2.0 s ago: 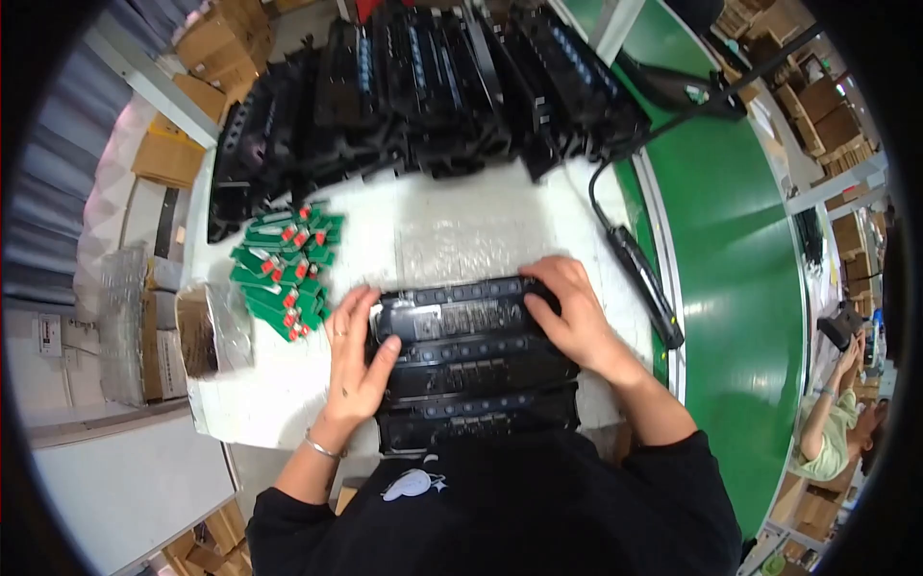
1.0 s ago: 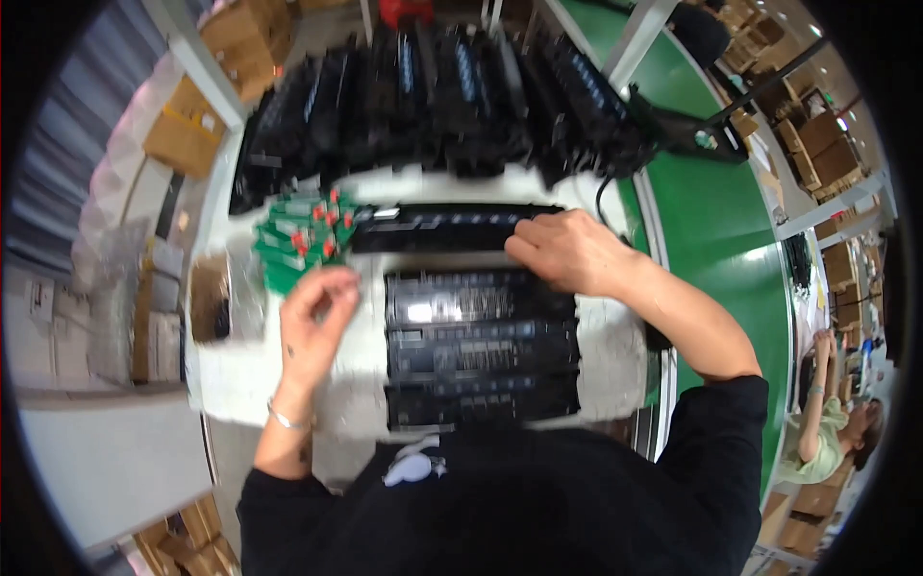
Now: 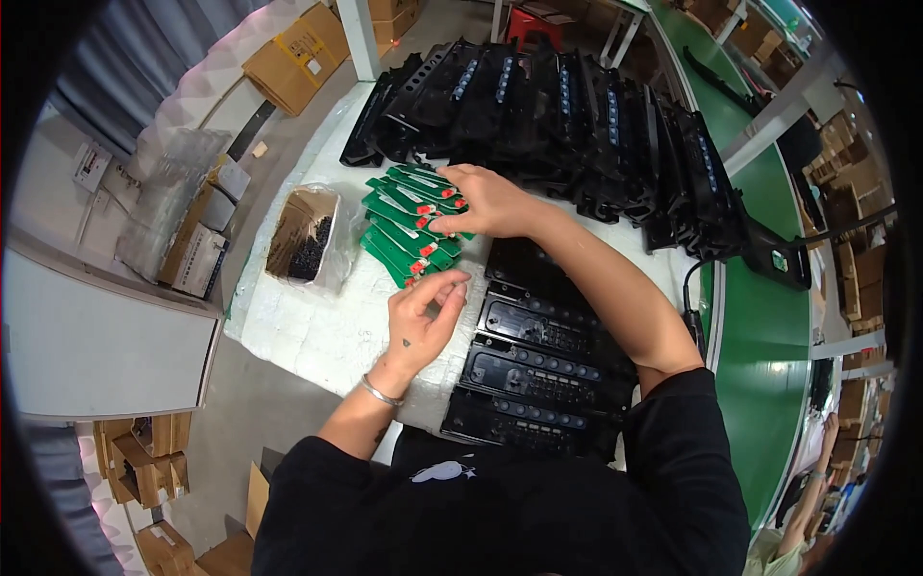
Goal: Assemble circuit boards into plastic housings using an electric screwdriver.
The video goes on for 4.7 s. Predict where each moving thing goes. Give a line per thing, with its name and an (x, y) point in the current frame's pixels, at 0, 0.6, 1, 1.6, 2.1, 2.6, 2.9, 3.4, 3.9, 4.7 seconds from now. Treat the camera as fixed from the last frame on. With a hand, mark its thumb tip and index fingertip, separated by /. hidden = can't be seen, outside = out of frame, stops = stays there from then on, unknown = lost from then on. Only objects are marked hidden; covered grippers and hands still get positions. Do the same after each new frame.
green circuit board: hidden hidden hidden (432, 201) (474, 226) (558, 215) (584, 273) (561, 271) (564, 274) (573, 270)
green circuit board: hidden hidden hidden hidden hidden (529, 264) (467, 279) (486, 279) (486, 280) (518, 281)
green circuit board: hidden hidden hidden hidden hidden (489, 295) (436, 316) (455, 313) (455, 312) (481, 316)
left hand: (461, 288)/(463, 277) (472, 303)/(477, 289) (466, 296)/(470, 282) (433, 237)/(447, 215) (455, 248)/(484, 222) (482, 299)/(515, 240) (419, 311)/(454, 257) (437, 301)/(474, 262) (436, 301)/(471, 265) (467, 307)/(504, 269)
right hand: (439, 229)/(444, 175) (451, 191)/(440, 167) (466, 211)/(458, 195) (483, 233)/(468, 203) (485, 322)/(487, 270) (592, 266)/(597, 228) (624, 301)/(618, 273) (594, 299)/(592, 276) (611, 294)/(610, 279) (572, 312)/(579, 290)

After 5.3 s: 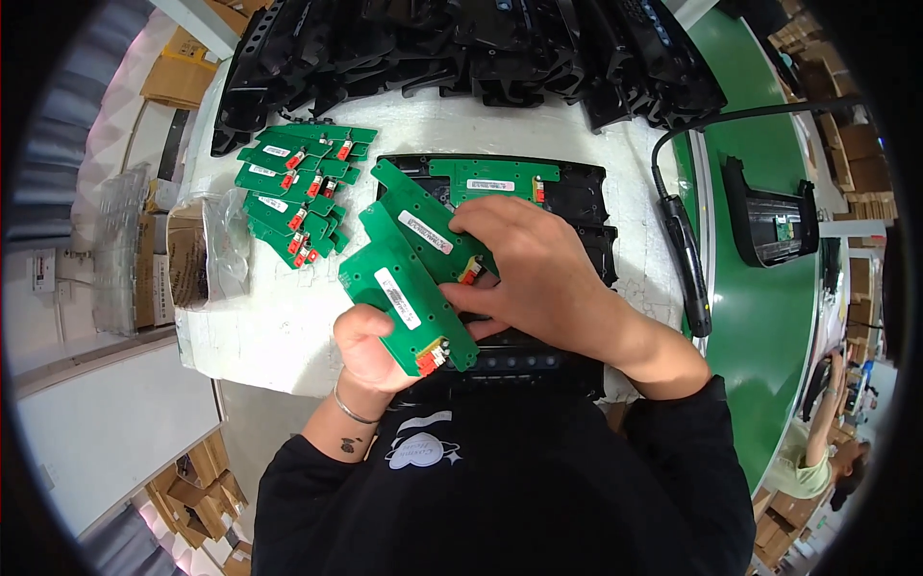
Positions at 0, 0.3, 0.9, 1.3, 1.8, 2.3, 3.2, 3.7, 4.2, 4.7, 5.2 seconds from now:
green circuit board: (427, 230) (503, 214) (493, 249) (497, 249) stops
green circuit board: (401, 300) (335, 315) (356, 304) (354, 298) (406, 276) (506, 277) (498, 314) stops
green circuit board: hidden hidden hidden hidden hidden (340, 305) (353, 315) (402, 319) (517, 327) (503, 379) (498, 375)
left hand: (369, 319)/(456, 246) (324, 333)/(357, 253) (334, 306)/(375, 245) (337, 301)/(378, 242) (389, 270)/(410, 218) (292, 283)/(340, 232) (318, 297)/(355, 251) (374, 306)/(396, 246) (339, 331)/(312, 282) (406, 377)/(400, 357) (459, 397)/(459, 377)
right hand: (463, 278)/(464, 229) (557, 247)/(546, 200) (548, 280)/(531, 246) (563, 274)/(547, 250) (438, 340)/(456, 290) (563, 315)/(557, 270) (558, 335)/(553, 318) (441, 385)/(455, 333) (554, 369)/(564, 341) (554, 408)/(548, 383) (553, 396)/(548, 378)

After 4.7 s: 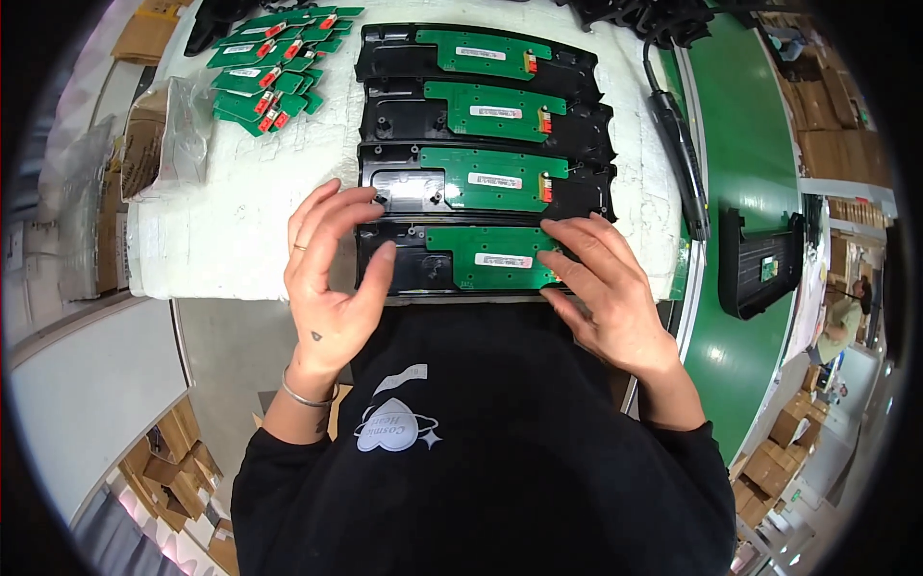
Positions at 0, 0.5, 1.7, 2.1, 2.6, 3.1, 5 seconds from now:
black corded electric screwdriver: (679, 161) (679, 161) (679, 161) (654, 138) (659, 142) (738, 122) (784, 214)
left hand: (381, 249)/(376, 215) (445, 281)/(447, 249) (333, 186)/(319, 148) (201, 113)/(203, 96) outside outside (515, 120)/(544, 123)
right hand: (560, 295)/(555, 257) (558, 282)/(552, 255) (612, 205)/(615, 172) (649, 151)/(672, 125) (653, 146)/(669, 132) (727, 110)/(750, 82) unknown

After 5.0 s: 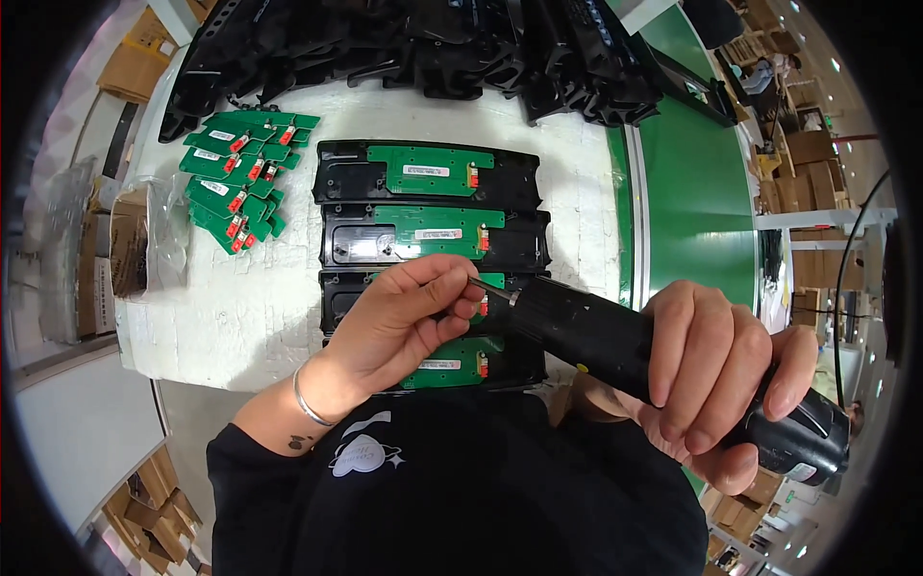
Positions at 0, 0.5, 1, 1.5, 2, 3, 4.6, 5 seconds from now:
black corded electric screwdriver: (671, 367) (592, 143) (538, 93) (511, 90) (490, 163) (480, 163) (454, 84) (692, 170)
handful of small black screws: (450, 305) (457, 278) (435, 270) (418, 260) (402, 249) (390, 243) hidden hidden
left hand: (447, 271)/(473, 270) (456, 231)/(496, 236) (450, 241)/(467, 246) (416, 219)/(435, 210) (395, 203)/(420, 210) (384, 196)/(408, 203) (390, 223)/(409, 218) (378, 206)/(391, 189)
right hand: (727, 473)/(778, 406) (579, 124)/(582, 83) (484, 95)/(495, 75) (512, 98)/(508, 60) (652, 258)/(671, 148) (636, 224)/(633, 116) (387, 137)/(389, 75) (524, 176)/(540, 107)

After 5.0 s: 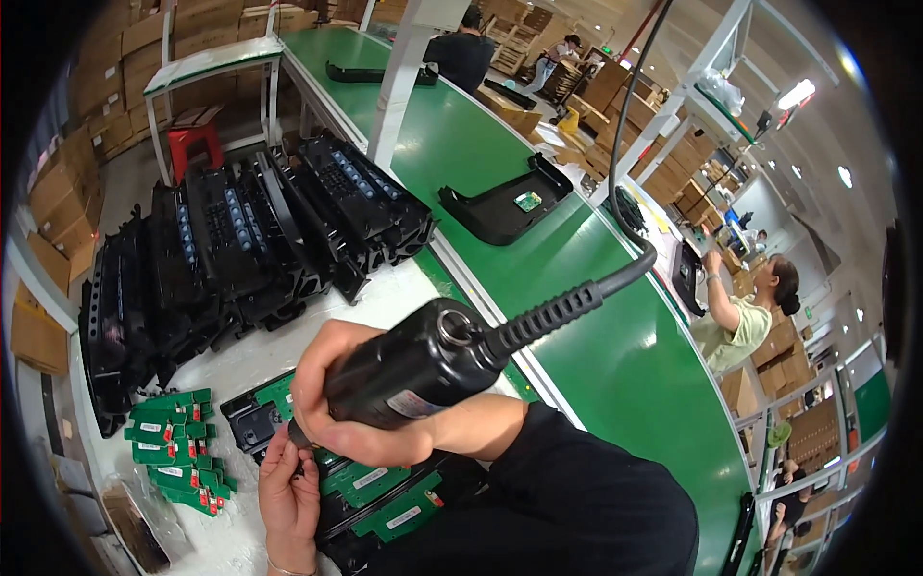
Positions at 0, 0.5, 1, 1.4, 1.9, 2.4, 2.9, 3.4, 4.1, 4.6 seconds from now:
black corded electric screwdriver: (397, 374) (405, 399) (304, 312) (285, 316) (268, 317) (313, 419) (305, 427) (323, 435) (241, 329) (213, 326)
handful of small black screws: hidden (307, 476) (330, 462) (325, 471) (312, 470) (299, 469) (294, 467) (297, 476) (330, 472) hidden
left hand: (287, 442)/(288, 426) (287, 450)/(293, 441) (309, 435)/(341, 421) (317, 447)/(331, 433) (294, 440)/(303, 425) (279, 442)/(290, 440) (277, 441)/(286, 436) (278, 448)/(292, 452) (314, 445)/(330, 450) (290, 438)/(298, 428)
right hand: (325, 435)/(307, 393) (361, 451)/(345, 403) (277, 316)/(268, 293) (260, 323)/(256, 308) (243, 338)/(241, 323) (323, 451)/(297, 398) (325, 453)/(308, 405) (341, 473)/(317, 426) (218, 341)/(209, 321) (196, 354)/(196, 344)

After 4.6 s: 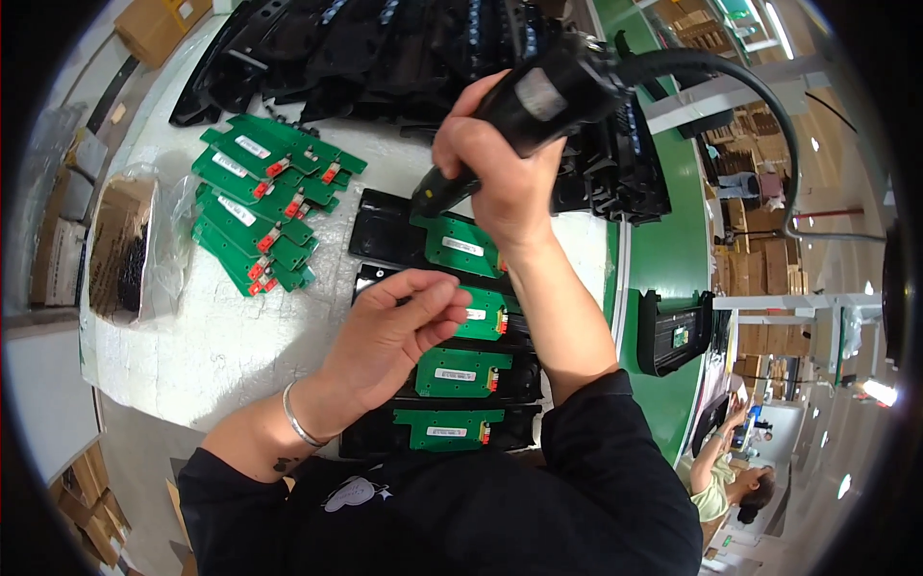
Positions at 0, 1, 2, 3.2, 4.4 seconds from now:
black corded electric screwdriver: (512, 122) (679, 329) hidden (685, 339) (603, 178)
left hand: (441, 287)/(454, 283) (371, 256)/(393, 252) (455, 312)/(462, 310) (385, 274)/(406, 268) (452, 323)/(464, 316)
right hand: (455, 125)/(461, 116) (612, 340)/(641, 277) unknown

